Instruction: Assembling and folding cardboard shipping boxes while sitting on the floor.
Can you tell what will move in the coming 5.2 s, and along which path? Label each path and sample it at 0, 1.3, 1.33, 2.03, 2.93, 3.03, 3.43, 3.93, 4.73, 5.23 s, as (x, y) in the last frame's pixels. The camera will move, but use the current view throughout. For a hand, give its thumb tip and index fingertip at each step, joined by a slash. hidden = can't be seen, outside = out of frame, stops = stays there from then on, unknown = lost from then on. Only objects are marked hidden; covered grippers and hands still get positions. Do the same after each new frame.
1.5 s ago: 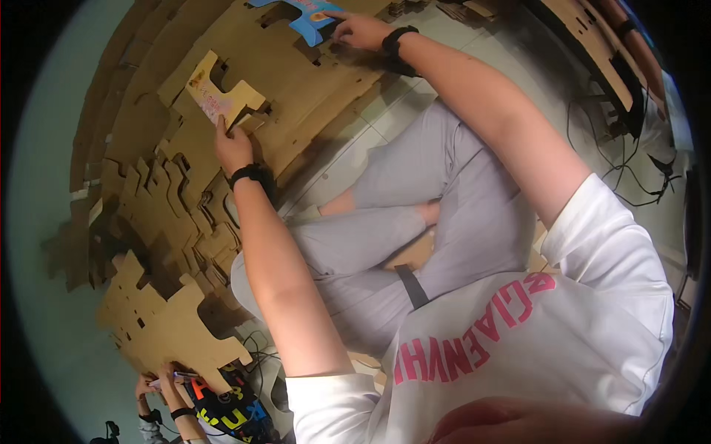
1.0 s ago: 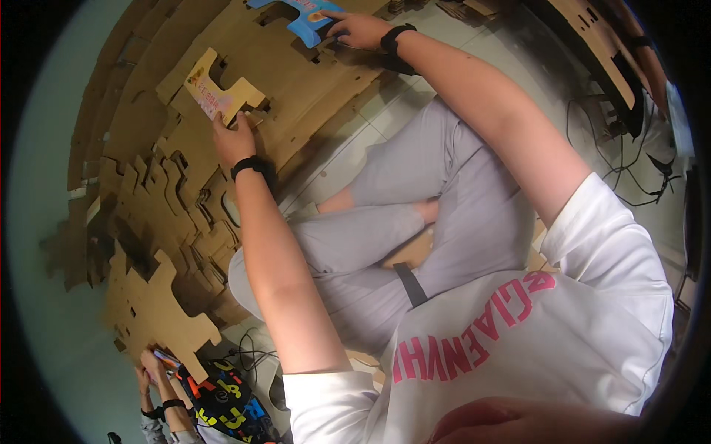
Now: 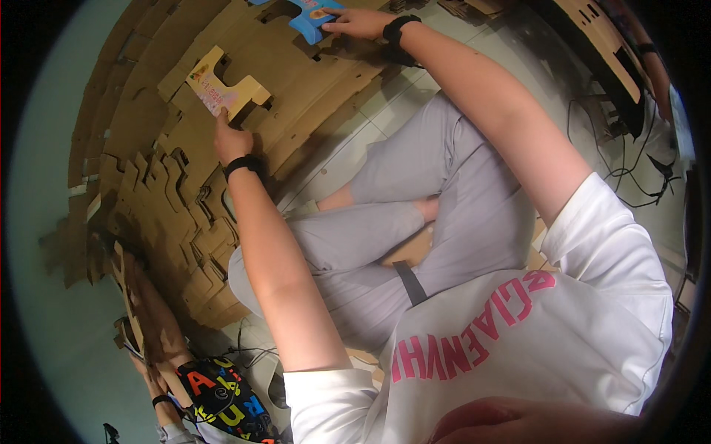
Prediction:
die-cut cardboard box blank with printed flaps: (284, 73) (288, 65) (288, 65) (288, 63) (287, 65) (288, 65) (289, 64) (289, 63) (294, 66) (269, 43)
left hand: (239, 130)/(224, 109) (238, 132)/(222, 108) (238, 131)/(222, 108) (238, 133)/(222, 109) (239, 131)/(224, 106) (239, 130)/(224, 106) (237, 137)/(223, 108) (235, 136)/(214, 108) (232, 143)/(223, 114) (190, 142)/(179, 118)
right hand: (327, 26)/(330, 26) (351, 19)/outside (353, 19)/outside (372, 9)/(364, 4) (345, 26)/(335, 21) (351, 22)/(339, 11) (364, 24)/(356, 22) (353, 14)/(345, 13) (365, 16)/(354, 10) outside

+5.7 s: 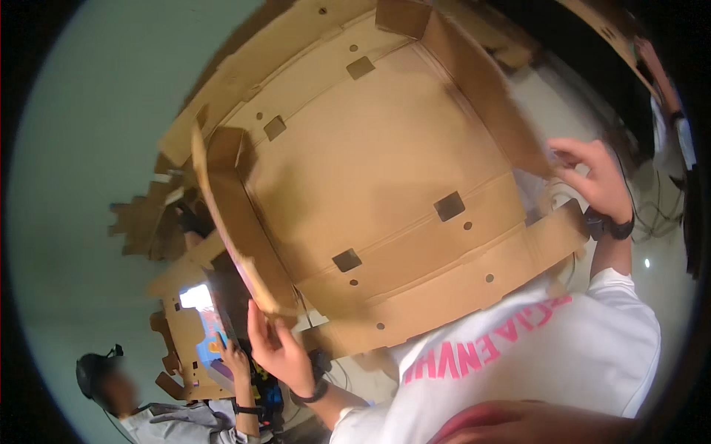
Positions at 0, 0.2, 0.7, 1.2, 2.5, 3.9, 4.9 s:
die-cut cardboard box blank with printed flaps: (358, 161) (396, 218) (384, 222) (387, 216) (396, 210) (389, 212) (390, 216)
left hand: (277, 317)/(252, 298) (315, 337)/(298, 327) (292, 327)/(285, 312) (280, 218)/(257, 210) (269, 182)/(279, 180) (272, 191)/(263, 179) (260, 200)/(254, 189)
right hand: (556, 168)/(540, 143) (544, 209)/(544, 207) (547, 177)/(545, 185) (545, 171)/(536, 186) (421, 98)/(422, 96) (451, 65)/(424, 66) (411, 95)/(412, 76)

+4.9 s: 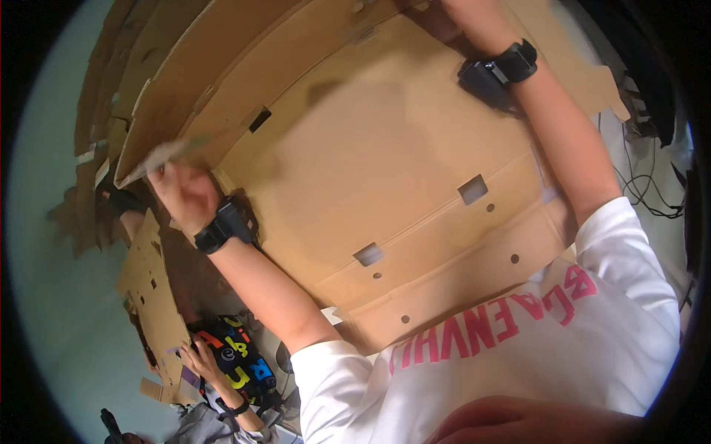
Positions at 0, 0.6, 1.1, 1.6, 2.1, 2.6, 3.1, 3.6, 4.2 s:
left hand: (170, 163)/(158, 149) (191, 123)/(157, 131) (208, 94)/(161, 125) (211, 97)/(148, 135) (205, 105)/(147, 137) (189, 154)/(154, 154) (176, 158)/(166, 153) (179, 146)/(162, 143) (202, 140)/(165, 139)

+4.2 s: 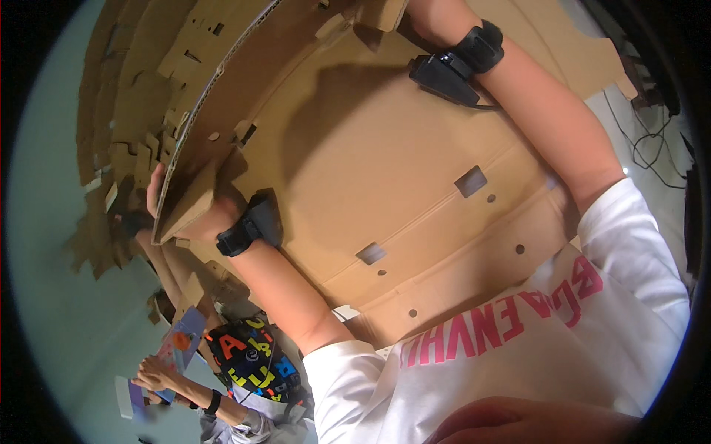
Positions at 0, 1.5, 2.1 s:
left hand: (197, 161)/(160, 167) (160, 203)/(156, 178) (162, 207)/(152, 174)
right hand: outside outside (190, 181)/(179, 164)

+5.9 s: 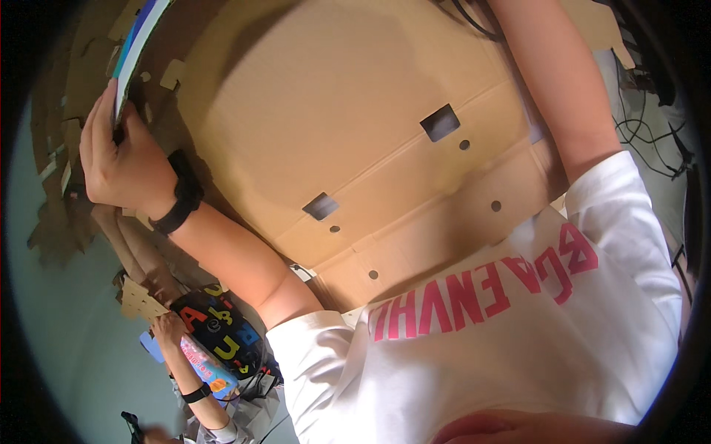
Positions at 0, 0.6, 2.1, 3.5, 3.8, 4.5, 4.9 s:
die-cut cardboard box blank with printed flaps: (333, 78) (333, 77) (299, 81) (299, 112) (304, 97) (313, 72) (309, 75)
left hand: (122, 101)/(115, 81) (122, 104)/(114, 85) (107, 75)/(93, 69) (179, 89)/(174, 68) (337, 45)/(342, 34) outside outside

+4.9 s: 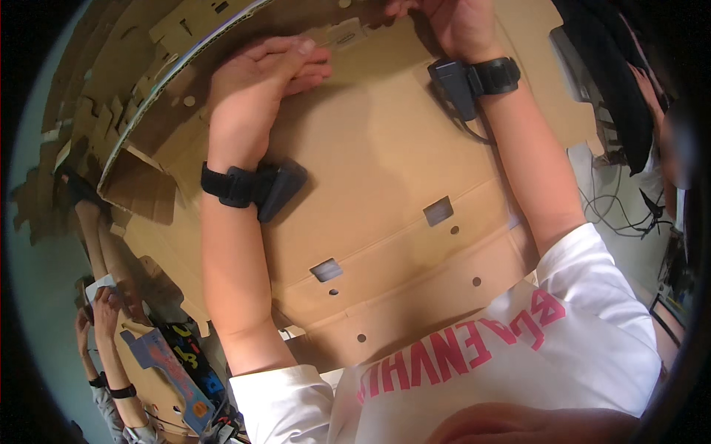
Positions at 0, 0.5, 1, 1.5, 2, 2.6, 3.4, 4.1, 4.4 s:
die-cut cardboard box blank with printed flaps: (342, 150) (343, 145) (346, 145) (347, 145) (349, 145) (340, 144) (343, 152) (365, 152) (385, 161)
small white cardboard disc: (291, 45) (289, 50) (309, 104) (310, 103) (315, 101) (291, 53) hidden (331, 31) hidden
left hand: (305, 39)/(310, 41) (288, 48)/(292, 58) (304, 102)/(288, 108) (302, 101)/(274, 130) (309, 106)/(294, 99) (295, 62)/(290, 47) (281, 52)/(282, 44) (305, 59)/(294, 64) (367, 127)/(359, 114)
right hand: outside outside outside outside outside outside outside (349, 35)/(331, 26) (631, 86)/(627, 67)

